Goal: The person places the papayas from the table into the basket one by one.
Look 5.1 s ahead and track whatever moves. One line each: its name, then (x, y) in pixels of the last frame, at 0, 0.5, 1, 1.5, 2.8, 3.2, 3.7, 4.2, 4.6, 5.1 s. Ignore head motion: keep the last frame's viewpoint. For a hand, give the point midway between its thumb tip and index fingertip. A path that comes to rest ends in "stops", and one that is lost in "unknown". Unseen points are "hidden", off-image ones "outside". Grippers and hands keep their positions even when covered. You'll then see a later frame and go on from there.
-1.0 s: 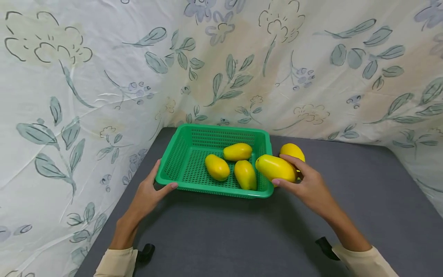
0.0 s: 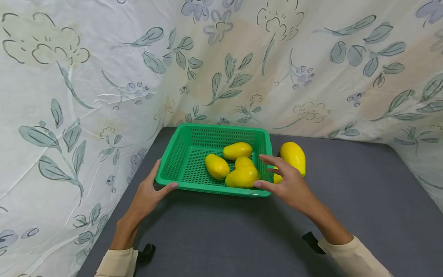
yellow papaya: (243, 177) (218, 175) stops
right hand: (259, 170) (265, 171) (273, 168) (285, 163) (300, 156) (298, 154) (297, 156) (301, 157) (304, 156) (307, 154)

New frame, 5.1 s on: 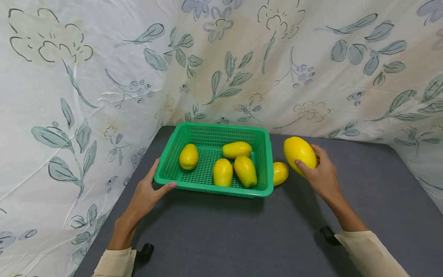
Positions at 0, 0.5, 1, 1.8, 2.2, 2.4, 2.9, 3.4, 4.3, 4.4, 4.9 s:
large yellow papaya: (300, 155) (293, 153) (280, 157) (260, 164) (216, 175) stops
right hand: (308, 152) (300, 150) (287, 155) (265, 163) (256, 164) (257, 165) unknown

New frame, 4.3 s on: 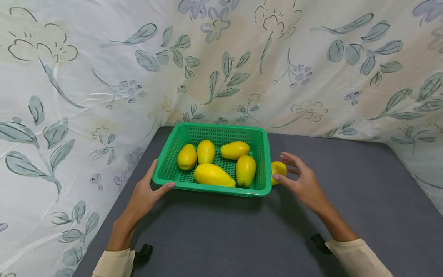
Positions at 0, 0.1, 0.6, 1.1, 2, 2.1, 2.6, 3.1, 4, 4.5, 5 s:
yellow papaya: (278, 172) (278, 172) (278, 172) (278, 172) (280, 178) (280, 179) (279, 182) (285, 176) (292, 162) (278, 161) (261, 163)
right hand: (280, 164) (281, 165) (280, 167) (278, 169) (275, 179) (274, 181) (274, 185) (283, 178) (294, 162) (280, 162) (266, 163)

